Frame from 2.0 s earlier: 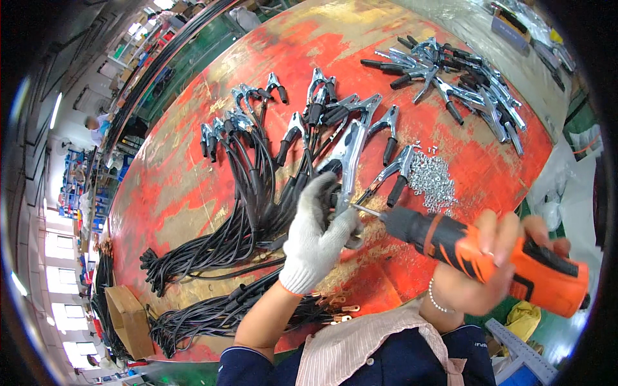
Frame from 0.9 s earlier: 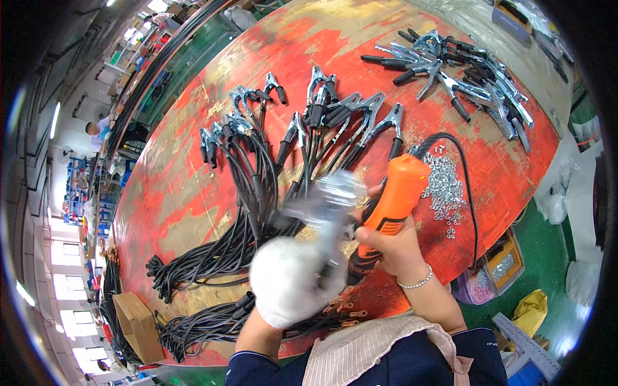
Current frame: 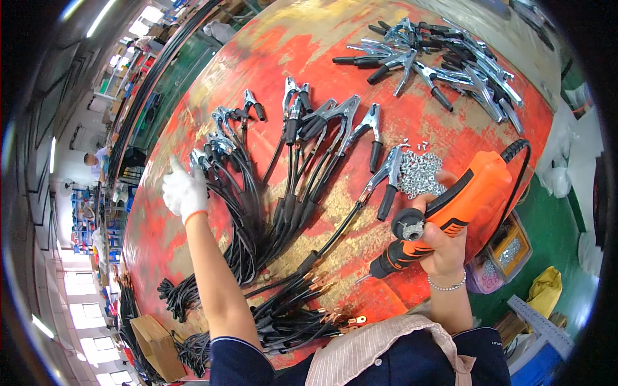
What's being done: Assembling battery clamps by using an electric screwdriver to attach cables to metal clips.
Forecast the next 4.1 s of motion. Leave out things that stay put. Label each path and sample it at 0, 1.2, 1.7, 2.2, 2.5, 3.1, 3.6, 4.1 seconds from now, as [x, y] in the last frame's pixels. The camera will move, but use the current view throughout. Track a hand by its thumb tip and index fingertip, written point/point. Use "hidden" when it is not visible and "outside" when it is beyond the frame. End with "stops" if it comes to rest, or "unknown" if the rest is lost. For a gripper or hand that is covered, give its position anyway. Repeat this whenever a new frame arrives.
orange electric screwdriver: [446, 212] [389, 233] [417, 237] [466, 315] [459, 330] [491, 306] [470, 250] [460, 213]
socket tool with round black knob: [408, 225] [345, 241] [305, 260] [319, 234] [319, 231] [315, 213] hidden hidden
metal clamp with black cable: [198, 162] [194, 189] stops
metal clamp with black cable: hidden [327, 217] [309, 214] [322, 195] [318, 193] [335, 169] [186, 173] [197, 170]
left hand: [195, 169]/[170, 160] [328, 284]/[315, 232] [334, 275]/[321, 225] [343, 253]/[335, 218] [341, 249]/[322, 211] [329, 225]/[307, 194] [189, 172]/[188, 166] [192, 193]/[190, 192]
right hand: [423, 230]/[434, 173] [342, 256]/[360, 216] [362, 257]/[393, 197] [489, 379]/[559, 318] [459, 370]/[546, 343] [535, 336]/[581, 282] [472, 252]/[501, 176] [420, 235]/[442, 170]

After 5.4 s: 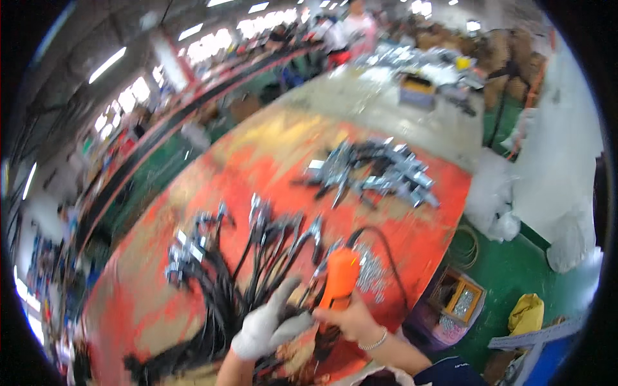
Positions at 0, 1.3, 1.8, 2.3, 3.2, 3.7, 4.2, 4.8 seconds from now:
orange electric screwdriver: [336, 294] [347, 281] [370, 281] [381, 297] [306, 289] [306, 292] [370, 318] [363, 325]
socket tool with round black knob: hidden [321, 298] [330, 294] [344, 305] [279, 303] [273, 305] [266, 307] [266, 307]
metal clamp with black cable: hidden [253, 216] [308, 246] [327, 293] [259, 287] [274, 291] [267, 281] [264, 278]
left hand: [303, 325]/[291, 286] [248, 225]/[242, 230] [284, 262]/[286, 261] [302, 321]/[295, 310] [264, 332]/[257, 302] [278, 335]/[273, 305] [281, 317]/[268, 295] [284, 317]/[265, 296]
right hand: [315, 313]/[321, 279] [329, 298]/[335, 267] [338, 299]/[359, 260] [354, 310]/[377, 263] [281, 310]/[288, 279] [281, 313]/[287, 278] [392, 340]/[455, 269] [376, 341]/[445, 286]

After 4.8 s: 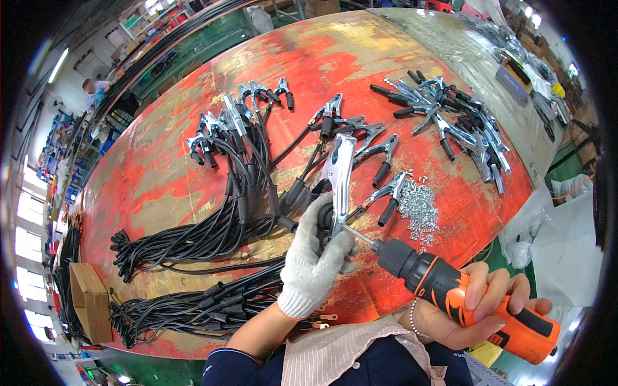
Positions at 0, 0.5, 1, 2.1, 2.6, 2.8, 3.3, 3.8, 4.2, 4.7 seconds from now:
orange electric screwdriver: [465, 294] [474, 288] [408, 219] [440, 221] [447, 226] [449, 227] [420, 216] [391, 207] [447, 227] [470, 277]
socket tool with round black knob: [326, 216] [338, 208] hidden [411, 214] [420, 216] [422, 218] [371, 213] [346, 215] [324, 217] [334, 203]
metal clamp with black cable: [340, 179] [361, 182] [383, 206] hidden hidden hidden hidden hidden hidden hidden
metal clamp with black cable: hidden hidden hidden [327, 114] [319, 109] [316, 105] [334, 161] [348, 183] [346, 183] [355, 171]
left hand: [347, 238]/[328, 201] [354, 228]/[339, 194] [352, 251]/[345, 208] [304, 133]/[298, 132] [292, 129]/[284, 126] [293, 128]/[291, 121] [333, 211]/[329, 200] [333, 240]/[335, 202] [348, 234]/[336, 197] [351, 220]/[342, 191]
right hand: [489, 324]/[547, 292] [485, 331]/[545, 310] [362, 237]/[382, 200] [423, 218]/[443, 195] [430, 223]/[451, 199] [434, 224]/[454, 199] [385, 219]/[413, 188] [347, 223]/[378, 183] [401, 228]/[441, 193] [486, 317]/[550, 277]

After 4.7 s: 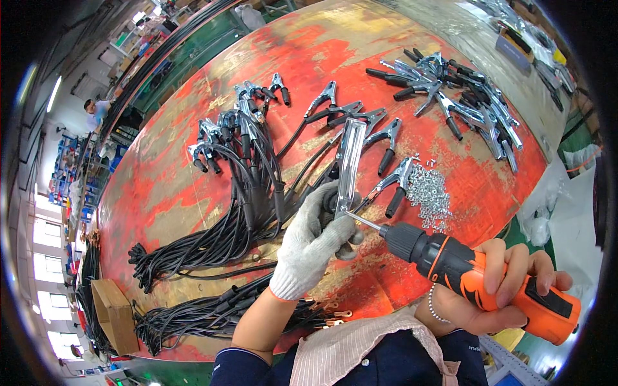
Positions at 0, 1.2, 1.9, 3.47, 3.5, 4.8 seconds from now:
orange electric screwdriver: [478, 278] [484, 281] [430, 205] [465, 222] [464, 221] [347, 146]
socket tool with round black knob: [331, 202] [328, 169] [391, 203] [417, 227] [413, 226] [311, 152]
metal clamp with black cable: [350, 166] [352, 153] [221, 117] hidden hidden hidden
metal clamp with black cable: [323, 98] [323, 98] [323, 98] [314, 103] [318, 110] [290, 124]
left hand: [349, 219]/[339, 188] [330, 204]/[315, 163] [236, 128]/[211, 107] [290, 123]/[295, 119] [293, 131]/[299, 127] [297, 175]/[303, 145]
right hand: [492, 326]/[566, 276] [484, 292]/[513, 259] [402, 213]/[426, 168] [426, 238]/[457, 189] [423, 238]/[456, 189] [316, 154]/[335, 122]

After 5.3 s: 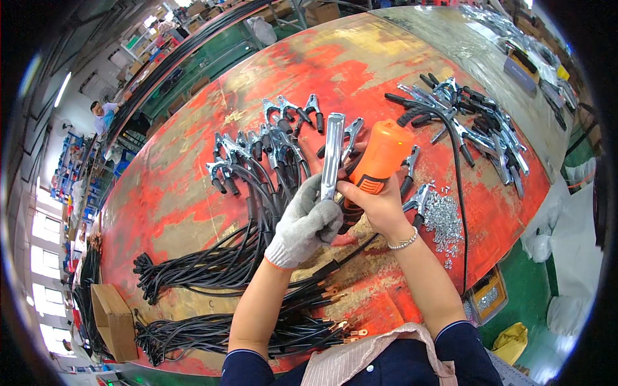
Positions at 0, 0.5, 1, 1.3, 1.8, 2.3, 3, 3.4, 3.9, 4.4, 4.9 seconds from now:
orange electric screwdriver: [374, 172] [476, 234] [467, 237] [466, 239] [458, 238] [480, 252] [397, 194] [480, 219] [482, 226] [426, 204] [426, 197]
socket tool with round black knob: [336, 180] [330, 180] [328, 181] [328, 181] [327, 182] [335, 181] [354, 194] [470, 205] [458, 211] [377, 195] [370, 193]
metal clamp with black cable: [331, 156] [337, 152] [335, 152] [333, 152] [330, 153] [343, 145] [336, 172] hidden hidden hidden hidden
metal clamp with black cable: [351, 133] [351, 133] [351, 133] [351, 133] [351, 133] [351, 133] [351, 133] [351, 133] [338, 130] [366, 151] [383, 168]
left hand: [335, 204]/[335, 178] [347, 194]/[342, 171] [346, 195]/[336, 168] [345, 191]/[336, 169] [346, 190]/[333, 169] [343, 192]/[326, 166] [334, 216]/[318, 198] [326, 118]/[315, 98] [334, 153]/[328, 147] [360, 204]/[355, 196] [373, 224]/[371, 191]
right hand: [344, 185]/[357, 150] [502, 249]/[561, 208] [475, 237]/[554, 216] [476, 248]/[551, 212] [444, 225]/[546, 217] [498, 260]/[534, 237] [366, 200]/[385, 172] [477, 209]/[494, 181] [470, 222]/[493, 192] [389, 206]/[415, 180] [387, 206]/[410, 175]

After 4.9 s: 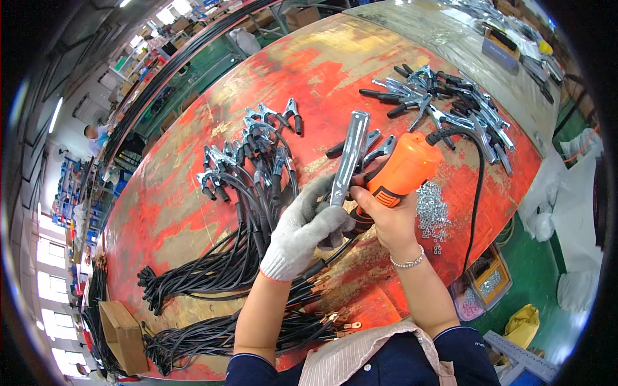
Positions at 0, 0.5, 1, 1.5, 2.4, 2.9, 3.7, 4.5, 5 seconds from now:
orange electric screwdriver: [394, 181] [470, 220] [466, 248] [459, 257] [379, 192] [450, 197] [436, 205] [441, 207] [487, 267]
socket tool with round black knob: [336, 184] [327, 183] [333, 179] [331, 181] [392, 184] [424, 187] [389, 201] [348, 210] [360, 198]
metal clamp with black cable: [350, 159] [335, 149] [343, 147] [337, 148] [352, 188] [336, 166] [314, 139] stops
metal clamp with black cable: [369, 140] [369, 140] [369, 140] [369, 140] [369, 140] [369, 140] [361, 154] [370, 178] [379, 168]
left hand: [339, 212]/[339, 182] [348, 198]/[341, 166] [351, 195]/[346, 169] [354, 196]/[337, 167] [332, 222]/[321, 187] [286, 133]/[263, 107] [350, 205]/[348, 198] [366, 235]/[359, 191] [381, 216]/[374, 187]
right hand: [355, 194]/[375, 162] [418, 212]/[454, 191] [484, 262]/[538, 244] [465, 278]/[506, 267] [339, 216]/[354, 182] [435, 191]/[452, 167] [399, 208]/[425, 178] [395, 211]/[434, 174] [521, 296]/[565, 270]

